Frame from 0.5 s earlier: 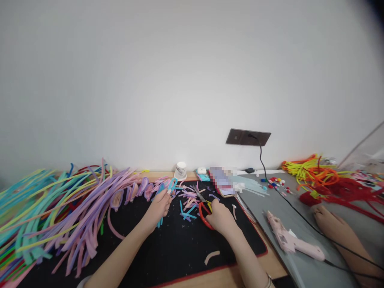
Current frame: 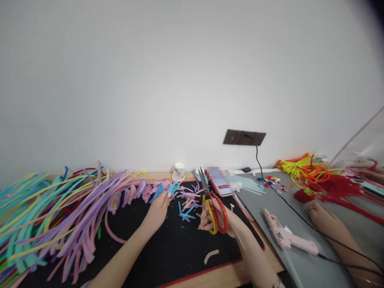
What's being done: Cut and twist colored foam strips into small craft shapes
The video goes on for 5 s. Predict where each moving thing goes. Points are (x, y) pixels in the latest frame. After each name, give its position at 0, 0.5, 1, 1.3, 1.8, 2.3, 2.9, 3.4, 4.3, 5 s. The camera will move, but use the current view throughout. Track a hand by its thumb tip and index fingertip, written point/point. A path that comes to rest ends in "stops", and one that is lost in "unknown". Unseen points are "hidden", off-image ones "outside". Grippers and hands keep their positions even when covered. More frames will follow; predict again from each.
blue fuzzy craft strip: (168, 195) (171, 190) (177, 192) (178, 193) (179, 194) (176, 193) (175, 202) (178, 209) stops
red and yellow handled scissors: (211, 205) (202, 222) (201, 217) (203, 216) (205, 216) (211, 210) (205, 204) (213, 211) stops
right hand: (210, 197)/(202, 209) (206, 201)/(190, 230) (206, 198)/(195, 224) (205, 200)/(198, 225) (204, 200)/(199, 225) (207, 195)/(204, 216) (202, 201)/(205, 203) (186, 196)/(187, 195) (188, 196)/(185, 198) (185, 200)/(188, 200)

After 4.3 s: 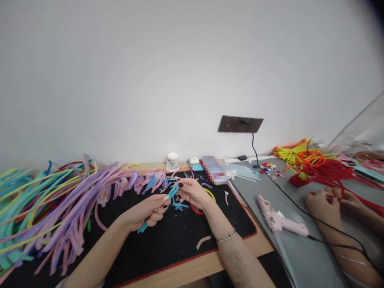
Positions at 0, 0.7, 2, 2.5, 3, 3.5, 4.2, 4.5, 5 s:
blue fuzzy craft strip: (167, 199) (168, 201) (169, 201) (166, 206) (173, 186) (172, 190) (169, 196) (173, 196) (175, 198)
left hand: (170, 197)/(164, 206) (170, 195)/(167, 203) (173, 200)/(168, 208) (173, 197)/(173, 204) (165, 190)/(164, 182) (165, 186)/(169, 191) (163, 185)/(166, 192) (171, 197)/(171, 201) (175, 201)/(170, 210)
right hand: (179, 185)/(177, 187) (176, 190)/(181, 189) (176, 189)/(181, 188) (176, 192)/(174, 195) (191, 175)/(192, 179) (179, 185)/(177, 188) (177, 189)/(177, 191) (177, 189)/(178, 191) (175, 193)/(178, 191)

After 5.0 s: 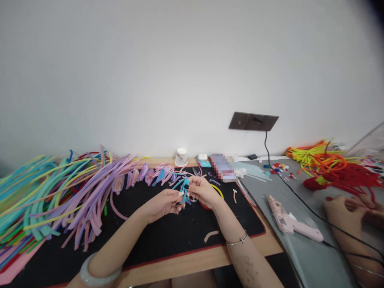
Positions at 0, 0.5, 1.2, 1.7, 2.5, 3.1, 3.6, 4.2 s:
blue fuzzy craft strip: (185, 192) (184, 195) (182, 183) (175, 183) (174, 184) (178, 186) (177, 186) (177, 191)
left hand: (185, 194)/(180, 203) (185, 199)/(178, 208) (178, 184)/(176, 189) (173, 179)/(175, 178) (175, 178)/(172, 172) (174, 183)/(174, 186) (172, 180)/(171, 182) (175, 182)/(169, 193)
right hand: (186, 187)/(188, 186) (185, 189)/(185, 188) (188, 181)/(191, 185) (178, 187)/(182, 193) (176, 191)/(180, 195) (185, 189)/(187, 194) (185, 188)/(189, 195) (184, 192)/(188, 199)

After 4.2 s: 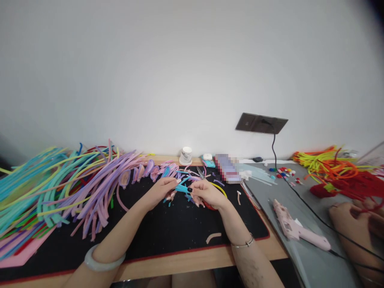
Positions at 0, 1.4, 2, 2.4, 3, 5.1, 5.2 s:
blue fuzzy craft strip: (182, 189) (182, 185) (179, 183) (164, 169) (164, 169) hidden (156, 168)
purple fuzzy craft strip: hidden hidden hidden hidden hidden (175, 122) (185, 120)
left hand: (181, 180)/(174, 190) (180, 177)/(174, 183) (177, 174)/(181, 178) (166, 165)/(165, 175) (164, 165)/(161, 175) unknown
right hand: (189, 190)/(193, 197) (188, 188)/(192, 195) (182, 189)/(183, 196) (200, 227)/(198, 217) (217, 237)/(210, 231) (193, 124)/(194, 120) (204, 123)/(205, 119)

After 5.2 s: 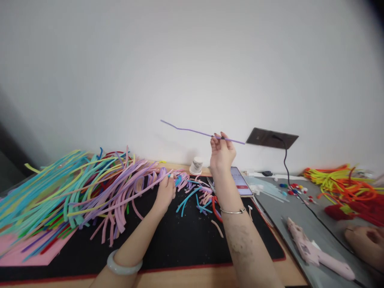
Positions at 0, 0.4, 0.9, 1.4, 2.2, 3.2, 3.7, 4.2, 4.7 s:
blue fuzzy craft strip: (172, 177) (179, 180) (184, 182) (191, 193) (188, 188) (180, 184) (183, 189) stops
red and yellow handled scissors: (216, 206) (216, 206) (216, 206) (216, 206) (237, 210) (224, 223) (220, 225) (215, 224) (212, 224)
purple fuzzy craft strip: (203, 134) (230, 207) (223, 223) (190, 208) (190, 199) (185, 192) (174, 211) (173, 213) (169, 213)
left hand: (175, 173)/(177, 179) (181, 177)/(185, 179) (191, 183)/(191, 184) (200, 193)/(196, 201) (196, 191)/(195, 191) (188, 188)/(183, 195) (192, 194)/(185, 202) (191, 198)/(185, 204) (188, 198)/(181, 204)
right hand: (221, 138)/(222, 134) (204, 172)/(202, 175) (204, 179)/(202, 183) (212, 175)/(210, 179) (235, 212)/(240, 216) (215, 221)/(223, 232) (210, 221)/(218, 234) (205, 223)/(210, 234) (202, 220)/(210, 237)

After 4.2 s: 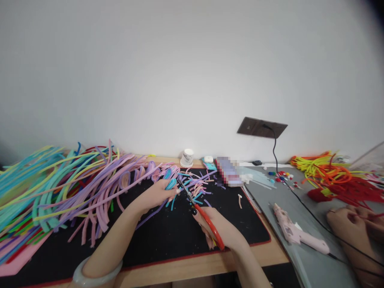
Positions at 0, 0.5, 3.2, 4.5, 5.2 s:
blue fuzzy craft strip: (171, 184) (168, 184) hidden (182, 182) (179, 181)
red and yellow handled scissors: (202, 216) (200, 216) (219, 189) stops
purple fuzzy craft strip: (160, 208) (156, 208) (189, 193) (192, 196) (191, 184)
right hand: (193, 215)/(198, 226) (190, 212)/(199, 228) (184, 189)/(182, 196) (184, 185)/(187, 190) (185, 184)/(187, 186)

